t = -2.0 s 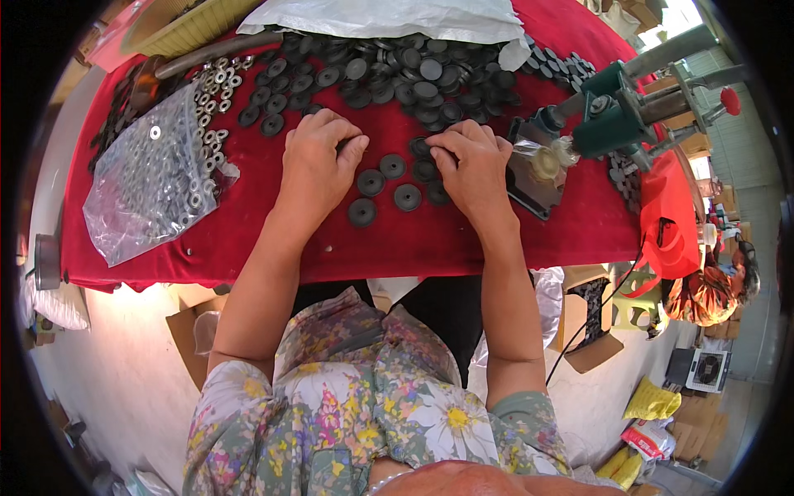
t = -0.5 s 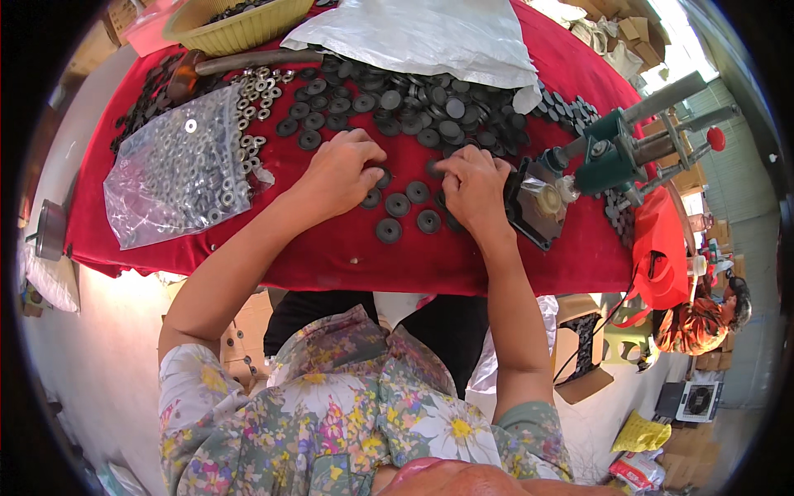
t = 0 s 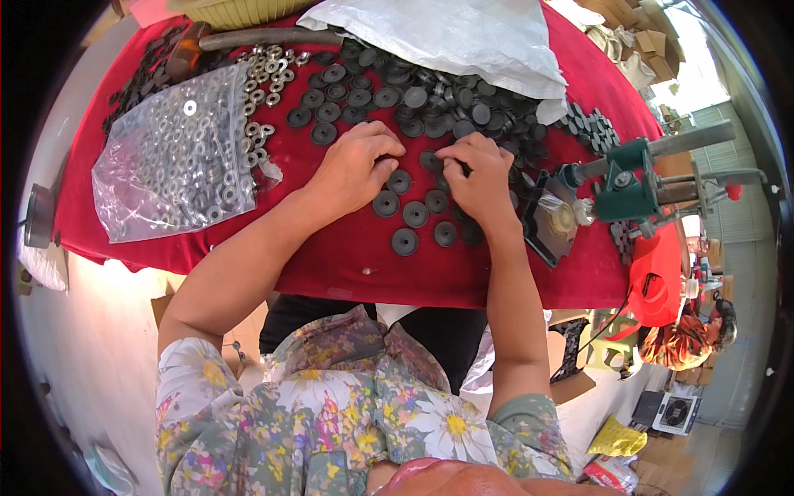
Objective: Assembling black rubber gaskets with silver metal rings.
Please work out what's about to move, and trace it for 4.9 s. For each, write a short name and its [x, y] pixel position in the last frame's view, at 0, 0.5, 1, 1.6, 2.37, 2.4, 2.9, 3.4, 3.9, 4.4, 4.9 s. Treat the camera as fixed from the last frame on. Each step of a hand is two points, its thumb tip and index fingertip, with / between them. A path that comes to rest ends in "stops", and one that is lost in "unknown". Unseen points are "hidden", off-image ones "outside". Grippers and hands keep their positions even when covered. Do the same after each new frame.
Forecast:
black rubber gasket: [431, 160] [444, 181] [444, 181] [444, 181] [444, 181] [444, 181] [444, 181] [444, 181] [444, 181] hidden hidden
black rubber gasket: hidden [473, 162] [462, 189] [462, 189] [462, 189] [462, 189] [462, 189] [462, 189] hidden hidden hidden
black rubber gasket: hidden hidden hidden hidden hidden hidden [464, 146] [449, 164] [448, 162] [439, 172] hidden
left hand: [386, 163]/[396, 151] [405, 192]/[417, 175] [401, 182]/[398, 168] [379, 154]/[378, 137] [383, 162]/[386, 141] [382, 164]/[386, 142] [384, 168]/[389, 146] [386, 166]/[390, 144] [390, 166]/[395, 144] [379, 162]/[382, 144] [361, 128]/[363, 110]
right hand: [451, 161]/[443, 157] [483, 163]/[475, 154] [483, 190]/[474, 192] [491, 165]/[496, 151] [466, 142]/[474, 125] [462, 143]/[470, 126] [474, 150]/[472, 144] [487, 151]/[483, 142] [457, 167]/[457, 159] [448, 146]/[445, 136] [419, 154]/[414, 147]

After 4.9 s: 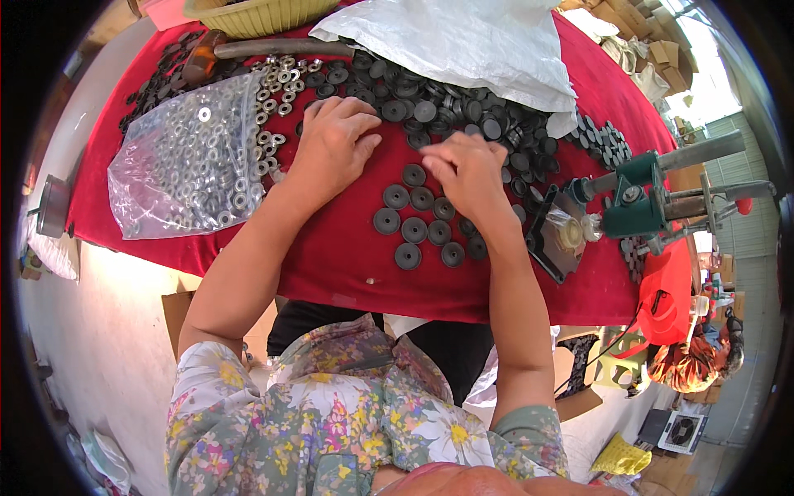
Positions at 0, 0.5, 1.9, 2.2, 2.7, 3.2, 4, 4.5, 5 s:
black rubber gasket: hidden hidden hidden hidden hidden hidden [347, 162] [340, 182] [332, 204]
left hand: [371, 139]/[373, 121] [362, 136]/[371, 125] [349, 129]/[349, 119] [353, 132]/[352, 121] [343, 123]/[343, 114] [339, 129]/[341, 114] [327, 138]/[327, 120] [307, 133]/[313, 117] [322, 165]/[326, 153]
right hand: [429, 166]/[424, 159] [426, 143]/[421, 139] [410, 109]/[414, 105] [408, 106]/[413, 98] [396, 114]/[398, 111] [385, 126]/[390, 115] [363, 146]/[366, 143] [354, 160]/[353, 157] [355, 133]/[349, 130]

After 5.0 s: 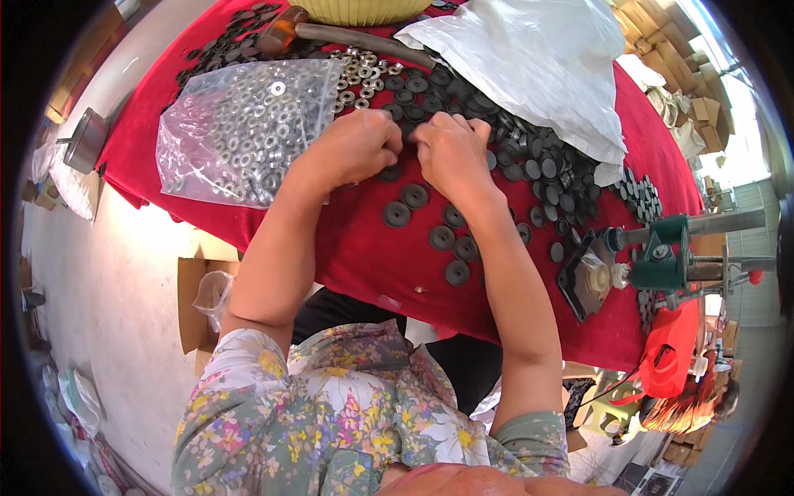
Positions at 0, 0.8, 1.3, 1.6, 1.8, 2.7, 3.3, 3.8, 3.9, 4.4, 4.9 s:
black rubber gasket: [414, 195] [414, 195] [414, 195] [436, 249] [451, 259] hidden hidden hidden hidden hidden hidden
left hand: [382, 168]/[387, 156] [370, 133]/[381, 129] [421, 208]/[423, 165] [424, 262]/[431, 195] [431, 273]/[438, 205] [420, 250]/[411, 202] [426, 255]/[418, 207] [434, 260]/[426, 213] [434, 262]/[425, 215] [427, 257]/[420, 210] [445, 182]/[454, 167]
right hand: [420, 144]/[414, 139] [418, 173]/[404, 171] [488, 192]/[478, 184] [515, 228]/[508, 220] [501, 270]/[498, 259] [505, 249]/[508, 246] [539, 256]/[542, 247] [534, 239]/[526, 227] [531, 253]/[522, 241] [538, 237]/[530, 225] [522, 181]/[511, 171]

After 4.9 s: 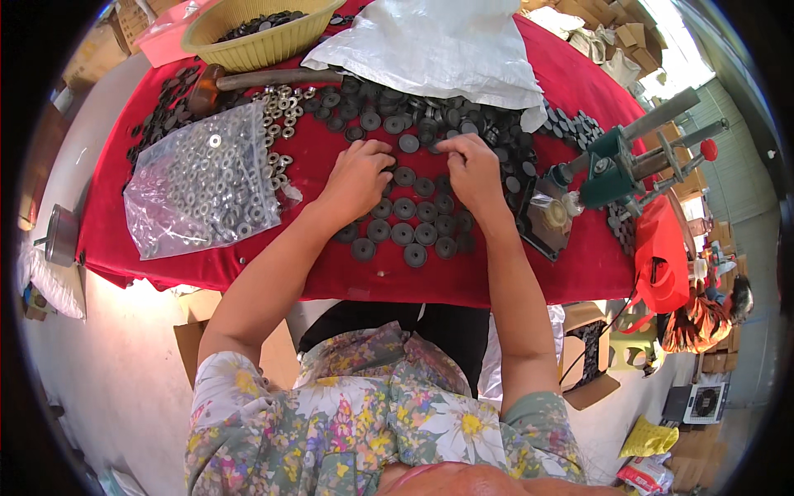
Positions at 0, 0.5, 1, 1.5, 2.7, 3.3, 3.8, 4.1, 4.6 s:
black rubber gasket: hidden [351, 145] [351, 146] [390, 160] [374, 169] [376, 170] hidden hidden hidden
left hand: [385, 175]/[389, 160] [349, 161]/[349, 146] [349, 163]/[350, 140] [376, 170]/[380, 153] [373, 168]/[370, 157] [369, 177]/[369, 163] [412, 145]/[387, 115] [414, 164]/[396, 145] [342, 147]/[341, 140]
right hand: [453, 151]/[441, 145] [413, 166]/[412, 154] [418, 143]/[422, 135] [435, 139]/[434, 138] [443, 153]/[443, 148] [427, 147]/[424, 138] [421, 127]/[419, 116] [419, 142]/[418, 134] [405, 158]/[404, 154]

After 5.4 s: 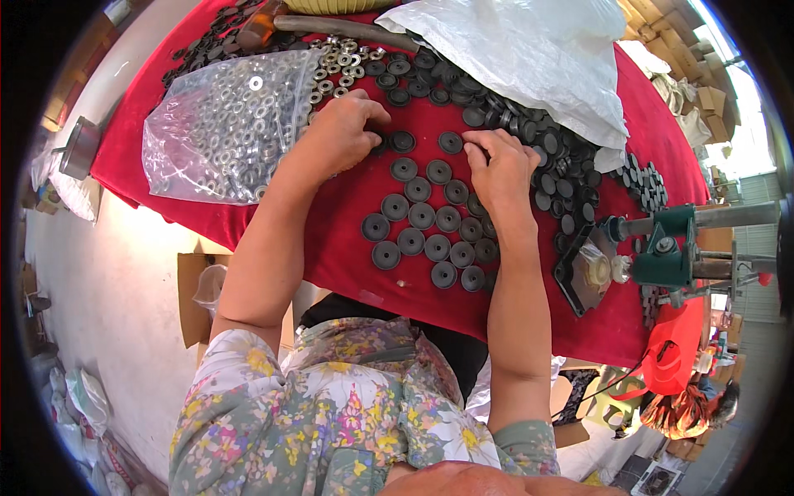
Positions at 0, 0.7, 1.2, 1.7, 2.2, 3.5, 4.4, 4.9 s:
left hand: [370, 137]/[380, 118] [360, 141]/[370, 118] [339, 132]/[345, 110] [387, 146]/[391, 116] [406, 122]/[401, 93] [409, 163]/[401, 125] [410, 162]/[404, 130] [388, 147]/[390, 117]
right hand: [470, 147]/[468, 139] [458, 167]/[449, 166] [405, 179]/[409, 147] [398, 169]/[413, 139] [446, 136]/[451, 113] [410, 86]/[404, 76] [397, 76]/[385, 76] [445, 120]/[431, 118]

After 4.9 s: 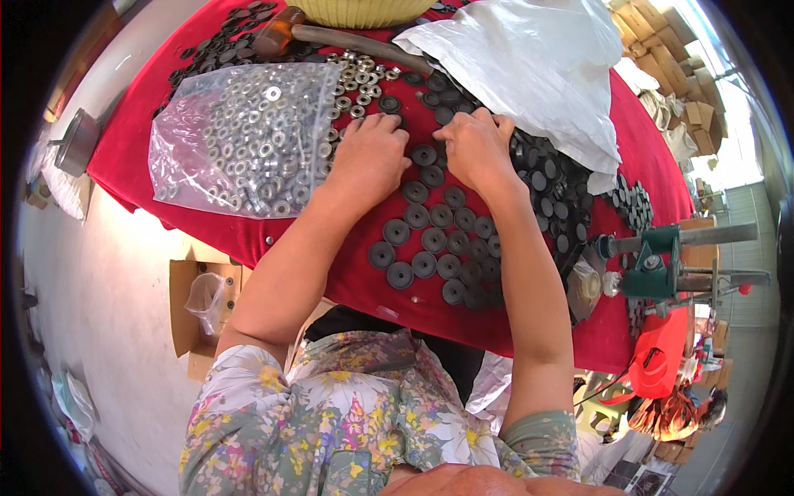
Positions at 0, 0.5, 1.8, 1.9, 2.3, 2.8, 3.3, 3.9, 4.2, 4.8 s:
black rubber gasket: hidden [451, 133] [451, 133] [450, 137] [450, 143] [452, 179] stops
black rubber gasket: hidden hidden hidden hidden hidden [438, 137] [438, 137] [460, 132] [456, 139] [458, 183]
left hand: [399, 167]/[401, 137] [405, 173]/[409, 162] [392, 198]/[400, 189] [389, 195]/[397, 185] [382, 187]/[391, 179] [390, 212]/[396, 202] [379, 218]/[384, 206] [374, 224]/[381, 210] [401, 171]/[392, 159] [381, 155]/[389, 141]
right hand: [453, 143]/[439, 140] [468, 189]/[453, 183] [471, 158]/[457, 156] [467, 146]/[453, 143] [467, 157]/[454, 152] [475, 174]/[460, 169] [474, 188]/[461, 181] [475, 149]/[464, 138] [470, 149]/[459, 142] [483, 182]/[467, 177]

